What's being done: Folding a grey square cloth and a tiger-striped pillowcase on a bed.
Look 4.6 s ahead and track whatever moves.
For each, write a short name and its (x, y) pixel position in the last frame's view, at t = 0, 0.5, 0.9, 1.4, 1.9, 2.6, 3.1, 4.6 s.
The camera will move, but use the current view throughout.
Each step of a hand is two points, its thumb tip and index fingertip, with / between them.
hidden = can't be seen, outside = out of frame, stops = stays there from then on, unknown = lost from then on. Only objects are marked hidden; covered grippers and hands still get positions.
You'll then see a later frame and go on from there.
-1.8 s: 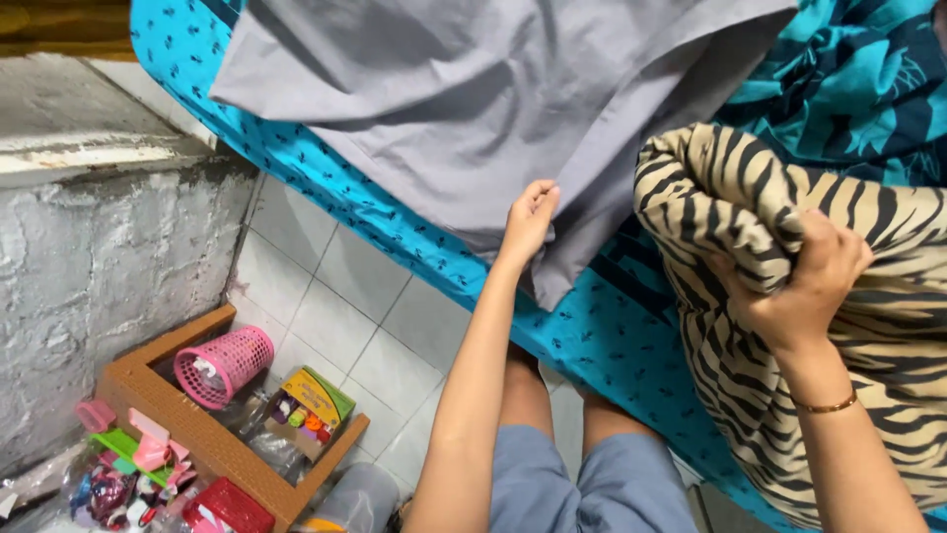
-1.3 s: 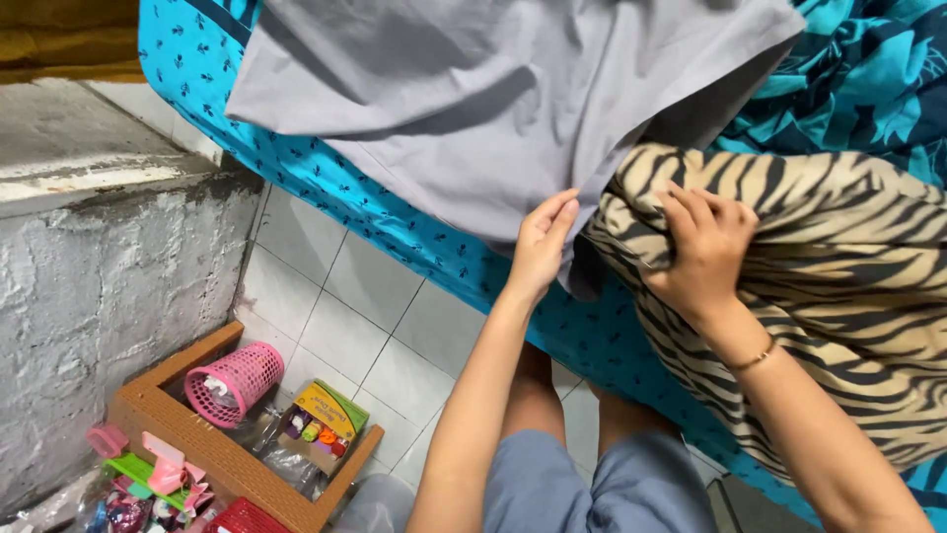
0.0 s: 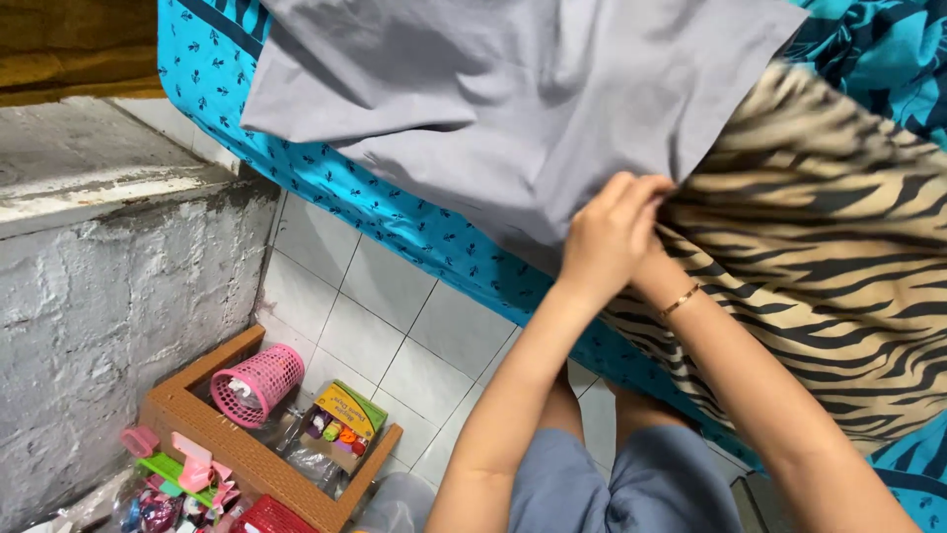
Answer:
grey pillowcase cloth: (511, 89) (523, 114) (519, 115) (499, 118) (487, 95) (456, 58) (516, 29) (516, 128)
tiger-striped pillow: (806, 259) (810, 242) (802, 248) (796, 259) (814, 260) (809, 284) (805, 281) (792, 267)
left hand: (658, 203)/(666, 187) (708, 211)/(723, 196) (538, 281)/(510, 276) (544, 319)/(539, 324) (671, 164)/(664, 147) (697, 12)/(694, 18) (851, 28)/(850, 18) (593, 320)/(586, 317)
right hand: (592, 232)/(590, 205) (614, 250)/(619, 232) (666, 241)/(668, 194) (657, 215)/(671, 178) (671, 173)/(684, 135) (718, 109)/(730, 67) (727, 96)/(745, 71) (628, 269)/(635, 240)

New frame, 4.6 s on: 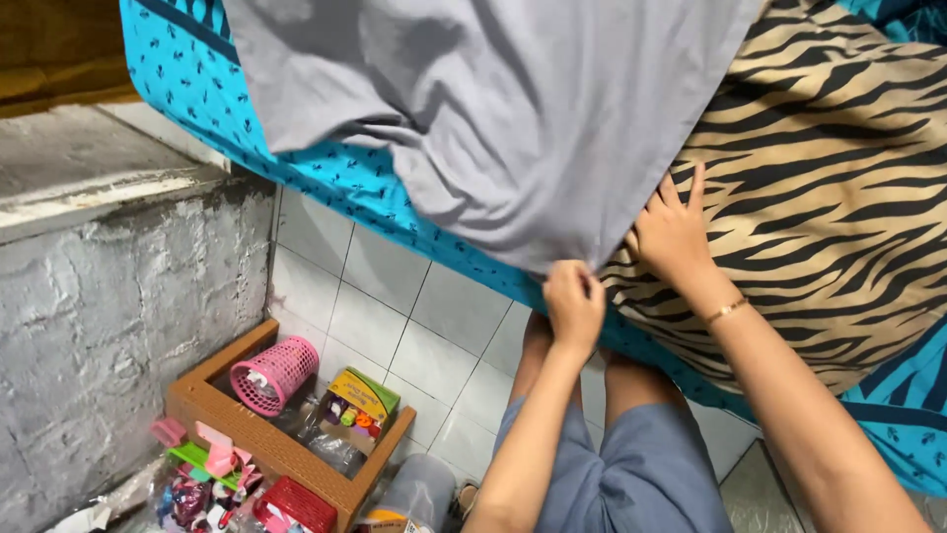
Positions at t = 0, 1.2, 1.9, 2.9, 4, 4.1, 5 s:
grey pillowcase cloth: (496, 89) (505, 122) (498, 112) (485, 68) outside outside (554, 48)
tiger-striped pillow: (792, 200) (781, 227) (796, 223) (837, 232) (852, 200) (850, 207) (840, 230)
left hand: (592, 277)/(584, 275) (622, 316)/(619, 305) (646, 280)/(649, 263) outside outside (819, 33)/(793, 23) (722, 207)/(729, 184)
right hand: (623, 223)/(628, 192) (630, 295)/(621, 268) (672, 240)/(672, 247) (809, 39)/(804, 27) (808, 41)/(790, 49) (771, 54)/(773, 63) (832, 134)/(841, 150)

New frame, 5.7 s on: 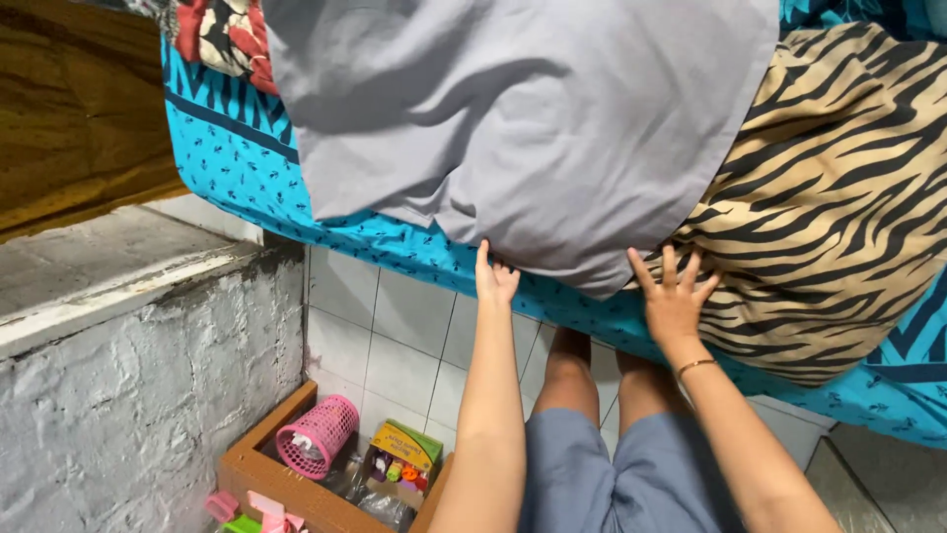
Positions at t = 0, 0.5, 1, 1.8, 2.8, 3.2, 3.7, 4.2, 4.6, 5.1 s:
grey pillowcase cloth: (518, 118) (520, 124) (463, 186) (485, 53) outside (483, 52) (455, 63) (465, 69) (489, 84) (511, 91)
tiger-striped pillow: (806, 207) (827, 215) (857, 380) (700, 122) (669, 109) (708, 127) (754, 140) (752, 158) (788, 191) (788, 191)
left hand: (484, 239)/(498, 237) (482, 222)/(492, 213) (362, 200)/(372, 182) (430, 125)/(409, 114) unknown
right hand: (656, 281)/(631, 250) (700, 283)/(671, 248) (769, 271)/(691, 238) (702, 61)/(712, 18) (550, 106)/(552, 65) (739, 193)/(791, 172) (885, 244)/(870, 258) (787, 246)/(797, 249) (611, 189)/(599, 192) (652, 139)/(650, 143)

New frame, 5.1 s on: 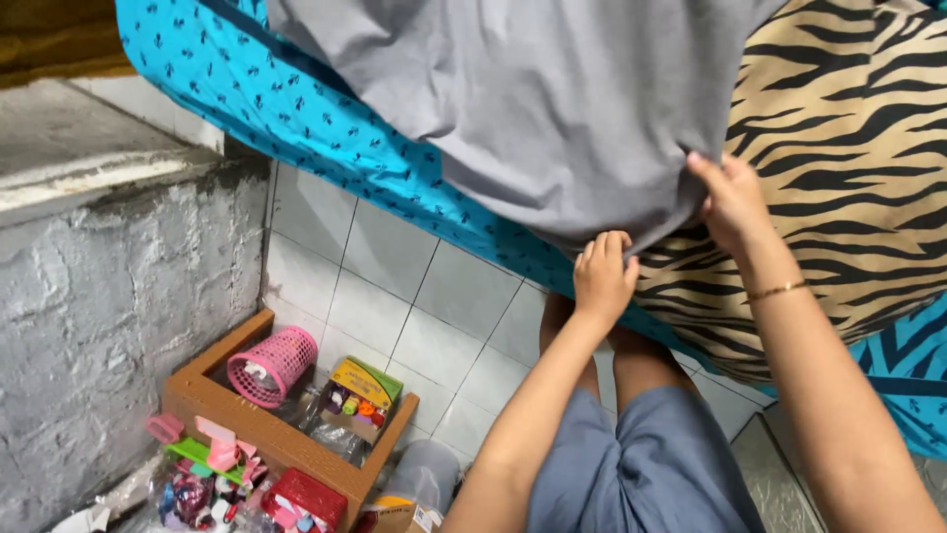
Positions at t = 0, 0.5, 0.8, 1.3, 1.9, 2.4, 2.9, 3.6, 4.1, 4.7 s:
grey pillowcase cloth: (547, 81) (559, 78) (546, 69) (539, 45) (564, 68) (591, 75) (611, 83) (602, 122) (577, 146) (543, 167)
left hand: (636, 258)/(628, 244) (668, 259)/(664, 245) (702, 252)/(702, 240) (670, 225)/(665, 220) (666, 222)/(655, 220) (678, 230)/(668, 232) (661, 261)/(651, 244) (602, 299)/(598, 298) (442, 189)/(451, 185) (457, 203)/(457, 189)
right hand: (688, 159)/(683, 161) (770, 137)/(773, 137) (807, 23)/(764, 34) (846, 0)/(814, 23) outside/(867, 8) (801, 76)/(871, 32) (779, 152)/(842, 118) (688, 251)/(702, 239) (479, 256)/(483, 230) (453, 246)/(458, 236)

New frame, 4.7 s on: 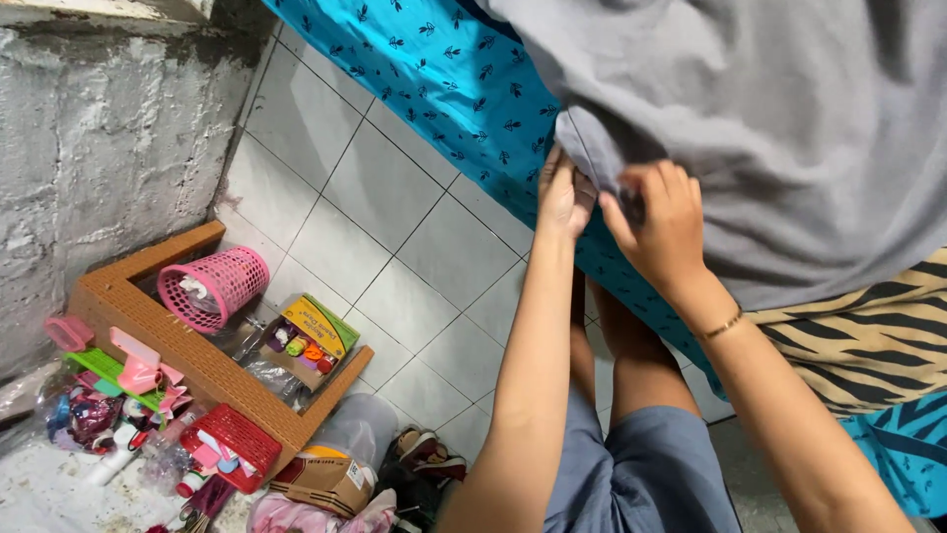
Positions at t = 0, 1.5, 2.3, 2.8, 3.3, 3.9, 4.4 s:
grey pillowcase cloth: (747, 118) (763, 75) (761, 40) (769, 18) outside outside outside
tiger-striped pillow: (858, 326) (858, 326) (858, 326) (858, 326) (858, 326) outside outside
left hand: (572, 149)/(575, 131) (659, 241)/(656, 245) (753, 287)/(738, 275) (771, 314)/(760, 312) (885, 271)/(843, 272) outside outside
right hand: (604, 199)/(622, 186) (891, 249)/(894, 258) (886, 263)/(889, 258) (888, 272)/(899, 275) outside outside outside

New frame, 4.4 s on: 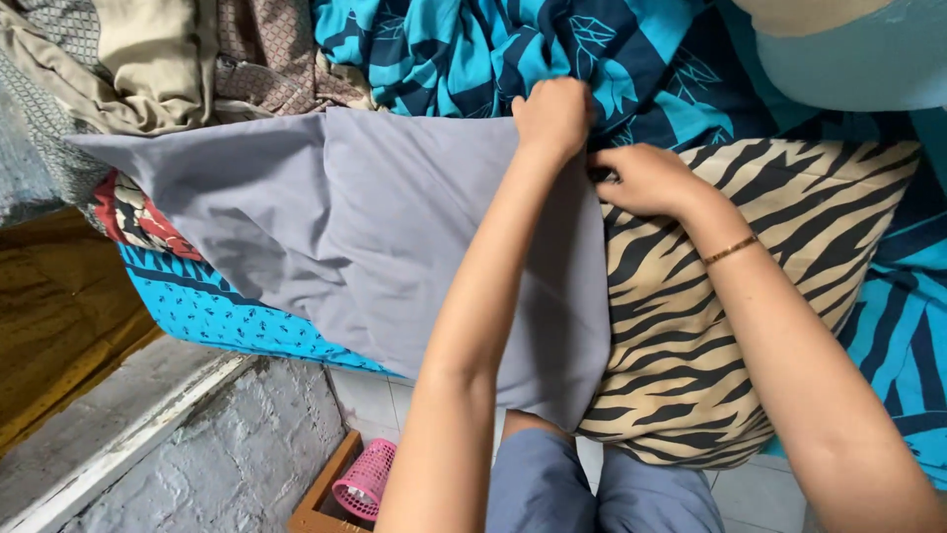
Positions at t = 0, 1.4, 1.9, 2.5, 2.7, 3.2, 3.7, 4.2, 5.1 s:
grey pillowcase cloth: (400, 244) (407, 271) (470, 228) (452, 280) (430, 328) (367, 480) (376, 229) (423, 217) (369, 244)
tiger-striped pillow: (718, 289) (701, 321) (720, 308) (729, 328) (744, 415) outside (629, 267) (595, 312) (508, 333)
left hand: (578, 111)/(578, 106) (586, 328)/(583, 311) (434, 343)/(437, 337) (407, 341)/(418, 329) (372, 346)/(384, 344) outside/(140, 499) (422, 205)/(404, 193) (342, 297)/(332, 297) (188, 302)/(185, 300)
right hand: (598, 190)/(583, 168) (666, 220)/(686, 183) (557, 436)/(550, 392) (632, 454)/(603, 412) (668, 476)/(631, 435) (734, 461)/(665, 396) (682, 135)/(681, 105) (532, 256)/(522, 228) (403, 300)/(381, 265)

